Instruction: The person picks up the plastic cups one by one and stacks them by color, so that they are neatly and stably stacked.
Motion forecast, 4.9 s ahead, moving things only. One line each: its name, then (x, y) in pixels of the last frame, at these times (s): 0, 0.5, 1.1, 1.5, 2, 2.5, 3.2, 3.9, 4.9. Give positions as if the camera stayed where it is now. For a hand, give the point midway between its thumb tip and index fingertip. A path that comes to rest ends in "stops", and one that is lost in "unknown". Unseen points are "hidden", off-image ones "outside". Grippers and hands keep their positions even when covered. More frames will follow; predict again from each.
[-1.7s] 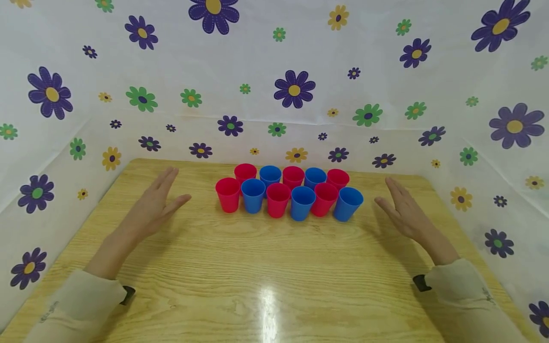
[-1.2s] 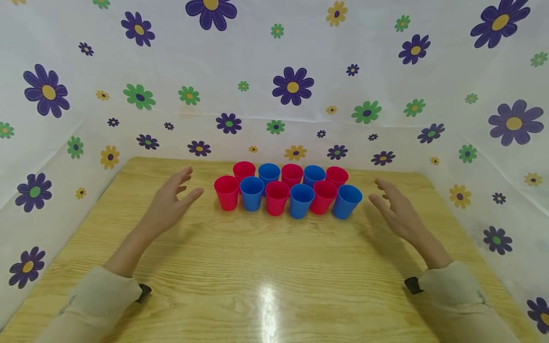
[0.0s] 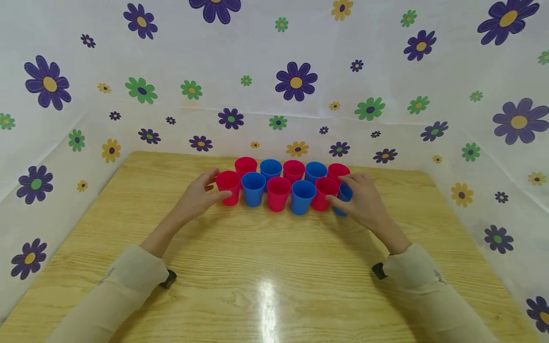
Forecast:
red plastic cup: (228, 188) (228, 187) (228, 188) (227, 192) (223, 200) (221, 206) (221, 208) stops
red plastic cup: (324, 193) (324, 193) (325, 194) (327, 190) (335, 183) (332, 191) (301, 197) (260, 191) (223, 181)
left hand: (228, 179) (232, 177) (234, 179) (234, 183) (230, 192) (227, 198) stops
right hand: (334, 188) (328, 189) (326, 189) (328, 184) (336, 178) (332, 186) (301, 191) (260, 182) (224, 173)

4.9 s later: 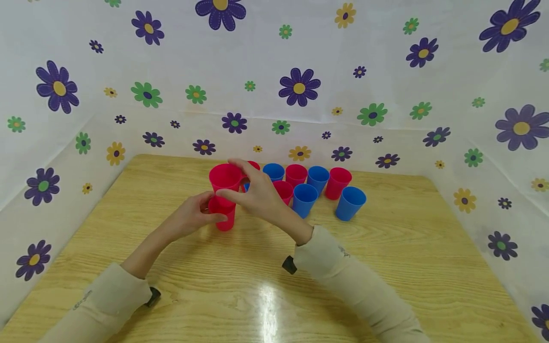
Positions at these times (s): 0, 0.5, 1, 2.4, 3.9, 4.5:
red plastic cup: (226, 184) (222, 199) stops
right hand: (227, 176) (222, 190) (241, 186) (343, 169) (342, 172) (340, 174)

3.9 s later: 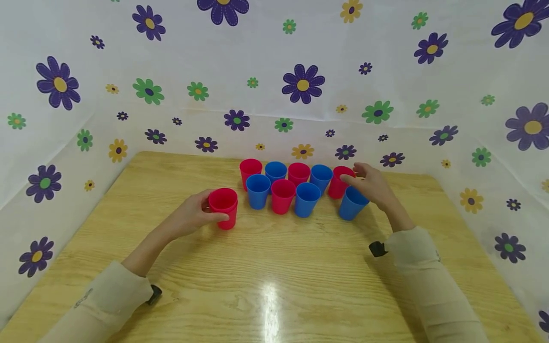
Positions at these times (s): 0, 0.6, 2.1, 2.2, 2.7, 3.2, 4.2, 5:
red plastic cup: (341, 182) (342, 182) (357, 163) (354, 163) (325, 166) (293, 168) (238, 171) (221, 182)
right hand: (346, 171) (343, 173) (358, 152) (355, 153) (325, 156) (292, 158) (238, 161) (222, 177)

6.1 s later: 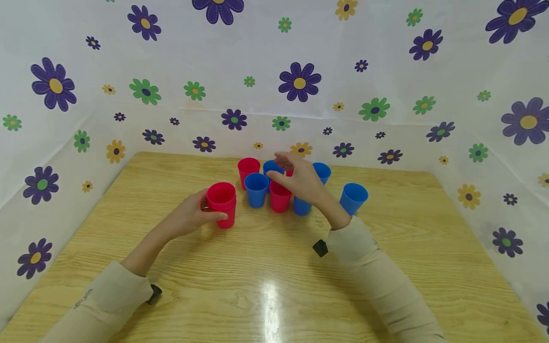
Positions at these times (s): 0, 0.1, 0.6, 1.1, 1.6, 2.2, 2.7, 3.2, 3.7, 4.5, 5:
red plastic cup: (296, 171) (296, 171) (296, 171) (296, 171) (296, 170) (296, 169) (298, 159) (306, 155) (312, 167) (302, 191) (285, 196)
right hand: (273, 165) (277, 163) (293, 161) (298, 164) (296, 168) (295, 167) (299, 153) (305, 147) (311, 159) (298, 184) (282, 188)

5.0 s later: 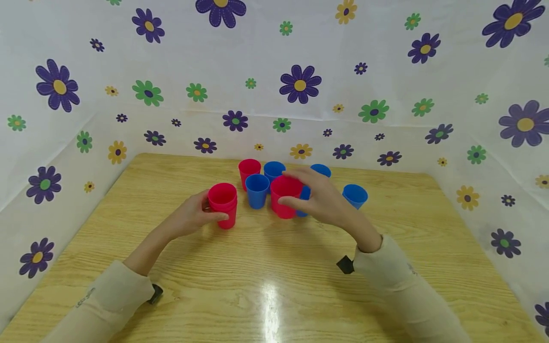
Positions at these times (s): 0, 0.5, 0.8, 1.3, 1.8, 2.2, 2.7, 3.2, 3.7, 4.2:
red plastic cup: (286, 196) (263, 192) (252, 186) (239, 176) (228, 171) (223, 176) (221, 190) stops
right hand: (283, 188) (260, 182) (247, 176) (236, 167) (226, 160) (220, 167) (228, 183) (251, 177) (280, 175) (290, 177)

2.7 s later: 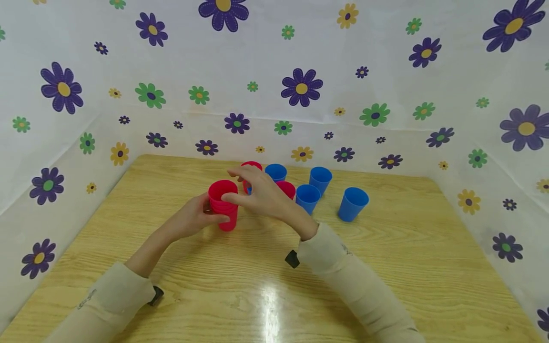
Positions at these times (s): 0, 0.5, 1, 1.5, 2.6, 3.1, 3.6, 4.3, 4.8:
right hand: (229, 185) (253, 179) (281, 177) (291, 179) (287, 189) (286, 191) (283, 190) (284, 186) (287, 181)

